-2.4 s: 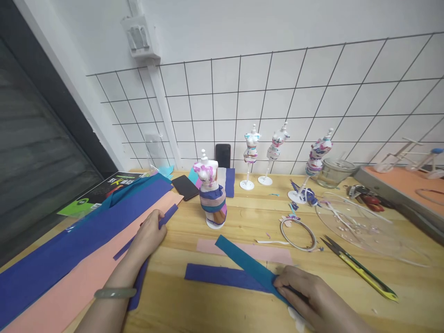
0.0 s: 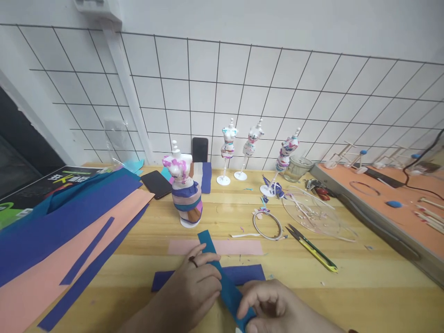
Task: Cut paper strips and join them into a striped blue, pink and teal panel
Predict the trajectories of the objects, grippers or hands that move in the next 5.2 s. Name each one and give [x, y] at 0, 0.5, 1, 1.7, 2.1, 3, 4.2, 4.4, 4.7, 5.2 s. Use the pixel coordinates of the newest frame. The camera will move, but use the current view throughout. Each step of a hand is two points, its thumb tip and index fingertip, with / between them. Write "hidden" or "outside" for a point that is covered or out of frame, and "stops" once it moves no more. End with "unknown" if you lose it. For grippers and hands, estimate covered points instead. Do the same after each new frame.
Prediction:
teal paper strip: [225, 282] [229, 270] [203, 244] [203, 257] [210, 274] [224, 315] [214, 315] stops
wide blue paper strip: [225, 275] [225, 275] [225, 275] [225, 275] [225, 275] [225, 275] [217, 273] [218, 275] [217, 279] [226, 273]
pale flower-shaped paper cutout: [267, 319] [267, 319] [267, 319] [271, 232] [271, 233] stops
left hand: [215, 284]/[221, 294] [195, 253]/[204, 254] [182, 241]/[184, 243] [182, 245]/[183, 242] [193, 264]/[196, 250] [206, 327]/[225, 294] [190, 279]/[190, 286] [192, 270]/[194, 282] [195, 275]/[195, 290] [198, 267]/[211, 279]
right hand: outside/[237, 324] [252, 327]/[247, 319] [255, 269]/[250, 275] [276, 232]/[271, 235] [274, 250]/[265, 233] [247, 303]/[241, 312] [252, 276]/[242, 262] [247, 278]/[238, 259] [246, 277]/[236, 262] [249, 278]/[240, 270]

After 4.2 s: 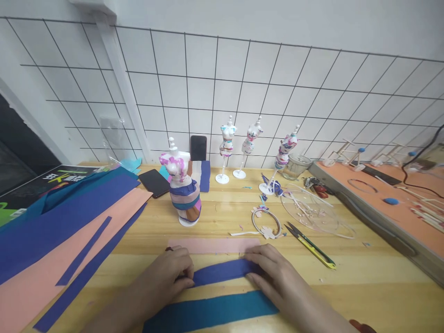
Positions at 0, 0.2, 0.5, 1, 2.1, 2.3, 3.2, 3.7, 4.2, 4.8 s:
wide blue paper strip: [216, 272] [217, 273] [216, 277] [226, 272] [225, 288] [225, 283] [228, 299] [222, 276] [218, 271] [216, 264]
left hand: [189, 278]/[189, 285] [191, 269]/[193, 281] [194, 274]/[194, 288] [197, 266]/[210, 277] [212, 278]/[211, 294] [208, 277]/[205, 294] [214, 291]/[215, 306] [202, 267]/[207, 279] [186, 257]/[192, 256] [179, 249]/[182, 252]
right hand: [251, 274]/[241, 260] [246, 276]/[237, 257] [246, 275]/[236, 260] [248, 276]/[239, 268] [247, 284]/[240, 285] [248, 277]/[246, 287] [241, 292]/[241, 302] [252, 263]/[254, 274] [255, 258]/[257, 269] [254, 275]/[250, 278]

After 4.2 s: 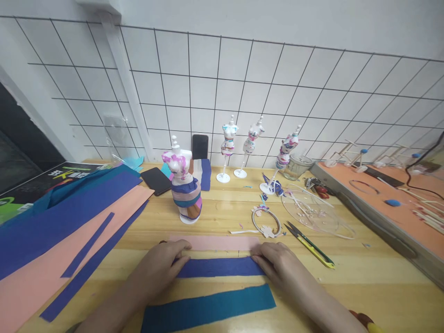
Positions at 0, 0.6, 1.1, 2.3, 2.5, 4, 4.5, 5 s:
teal paper strip: [210, 308] [210, 308] [230, 271] [229, 273] [228, 275] [226, 275] [229, 276] [232, 277]
wide blue paper strip: [218, 267] [215, 261] [229, 258] [225, 260] [223, 260] [220, 264] [221, 263] [222, 261]
left hand: [186, 253]/[192, 252] [180, 245]/[182, 248] [189, 250]/[194, 246] [197, 276]/[194, 290] [193, 277]/[192, 283] [179, 288]/[184, 277] unknown
right hand: [254, 256]/[256, 266] [252, 272]/[249, 274] [253, 286]/[240, 286] [264, 266]/[258, 268] [264, 265]/[257, 265] [266, 265]/[260, 264] [277, 255]/[271, 258] [279, 233]/[273, 236]

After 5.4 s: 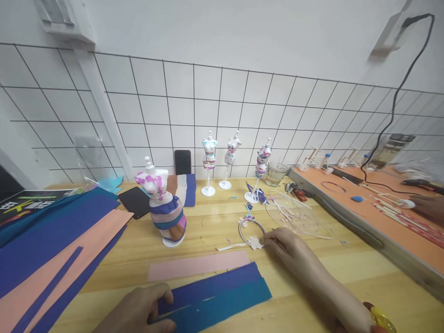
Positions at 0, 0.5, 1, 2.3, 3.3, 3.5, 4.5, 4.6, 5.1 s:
teal paper strip: [219, 307] hidden hidden outside stops
thin roll of white tape: [252, 232] [252, 232] [252, 232] [252, 232] [256, 233] [258, 231] [216, 286] [216, 286] [219, 283]
pale flower-shaped paper cutout: hidden hidden hidden hidden hidden hidden hidden [196, 283] [153, 264]
right hand: [270, 240]/[264, 244] [265, 244]/[259, 245] [259, 246]/[255, 247] [266, 238]/[260, 233] [257, 243]/[261, 253] [261, 243]/[260, 250] [238, 322]/[222, 321] [238, 324]/[222, 323] [239, 314]/[225, 318]

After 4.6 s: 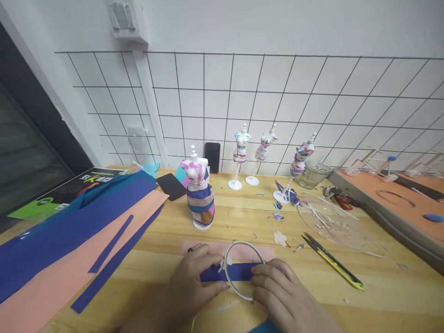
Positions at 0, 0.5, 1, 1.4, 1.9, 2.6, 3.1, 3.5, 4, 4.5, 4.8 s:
thin roll of white tape: [245, 270] [248, 268] [237, 285] [236, 288] [237, 283] [236, 286] [236, 291] [238, 293] [272, 263] [283, 261] [284, 258]
pale flower-shaped paper cutout: [225, 263] [187, 239] [184, 239] stops
left hand: [224, 279]/[229, 268] [186, 238]/[190, 231] [219, 263]/[222, 253] [206, 245]/[203, 263] [213, 256]/[211, 236] [227, 276]/[227, 279] [227, 279]/[229, 277] [230, 275]/[229, 262] [231, 292]/[227, 275] [215, 308]/[231, 290] [216, 284]/[224, 265]
right hand: [269, 306]/[250, 302] [271, 299]/[253, 299] [261, 313]/[249, 312] [259, 316]/[247, 313] [257, 314]/[249, 312] [266, 284]/[255, 272] [288, 249]/[282, 230] [247, 330]/[245, 312] [288, 300]/[267, 289] [287, 287]/[272, 283] [285, 280]/[274, 278]

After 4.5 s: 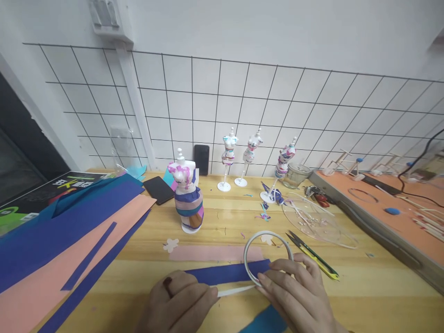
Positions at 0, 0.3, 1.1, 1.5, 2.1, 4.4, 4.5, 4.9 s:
thin roll of white tape: [268, 260] [269, 257] [248, 264] [248, 278] [240, 279] [257, 252] stops
left hand: [202, 314]/[218, 294] [203, 290]/[211, 269] [207, 279]/[204, 291] [211, 283]/[209, 297] [212, 289]/[213, 294] unknown
right hand: [271, 285]/[258, 282] [269, 278]/[259, 277] [255, 293]/[247, 293] [257, 295]/[255, 304] [252, 306]/[243, 306] [262, 284]/[251, 273] [261, 283]/[249, 270] [265, 283]/[250, 268]

